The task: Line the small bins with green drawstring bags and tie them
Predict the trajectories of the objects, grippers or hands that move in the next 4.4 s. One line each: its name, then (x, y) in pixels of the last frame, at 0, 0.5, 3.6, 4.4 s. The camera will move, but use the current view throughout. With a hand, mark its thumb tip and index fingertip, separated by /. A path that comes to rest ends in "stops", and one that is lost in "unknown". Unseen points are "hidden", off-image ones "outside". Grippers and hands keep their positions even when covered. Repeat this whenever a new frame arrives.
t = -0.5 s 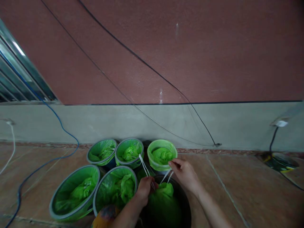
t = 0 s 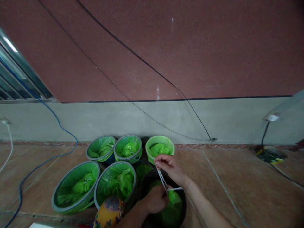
filled green drawstring bag: (169, 204) (165, 203) (162, 206) (162, 207)
left hand: (173, 201)/(175, 198) (160, 176)/(162, 184) (168, 181)/(168, 187) (161, 183)/(165, 180)
right hand: (154, 162)/(155, 165) (165, 175)/(165, 181) (162, 175)/(160, 177) (165, 180)/(166, 185)

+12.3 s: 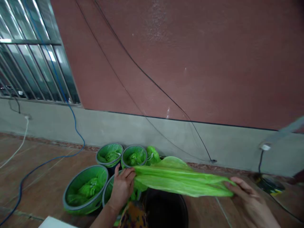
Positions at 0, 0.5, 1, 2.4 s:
empty green drawstring bag: (181, 180) (196, 214) (237, 215) (186, 197)
left hand: (131, 177)/(137, 177) (183, 215)/(190, 187) (165, 169)/(172, 167) (136, 179)/(139, 172)
right hand: (228, 183)/(228, 181) (224, 215)/(212, 203) (256, 219)/(231, 197) outside

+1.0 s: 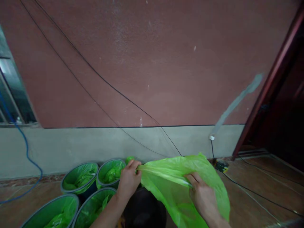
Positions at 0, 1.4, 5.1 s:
empty green drawstring bag: (186, 189) (157, 192) outside
left hand: (136, 171)/(142, 168) (112, 192)/(116, 185) unknown
right hand: (198, 187)/(185, 178) (199, 212)/(195, 200) outside

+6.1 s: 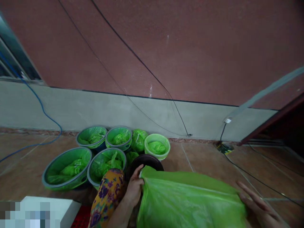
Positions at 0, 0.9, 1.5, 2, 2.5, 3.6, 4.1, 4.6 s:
empty green drawstring bag: (190, 200) (142, 182) (141, 189) (142, 189) (151, 191) (118, 217) (125, 185) (151, 178)
left hand: (145, 185)/(145, 165) (102, 189)/(105, 174) (99, 190)/(101, 175) (92, 177)/(100, 169) (101, 165)/(102, 164) outside/(90, 227) (88, 181)/(88, 179) (151, 185)/(150, 172)
right hand: (240, 196)/(236, 184) (174, 168)/(170, 159) (176, 176)/(173, 162) (185, 180)/(185, 184) (200, 164)/(197, 164) unknown

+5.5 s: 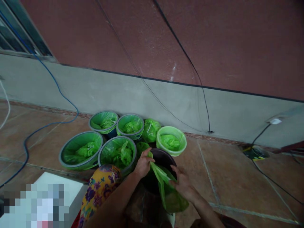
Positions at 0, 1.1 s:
left hand: (147, 163)/(156, 163) (139, 163)/(142, 159)
right hand: (172, 182)/(171, 166) (178, 175)/(176, 168)

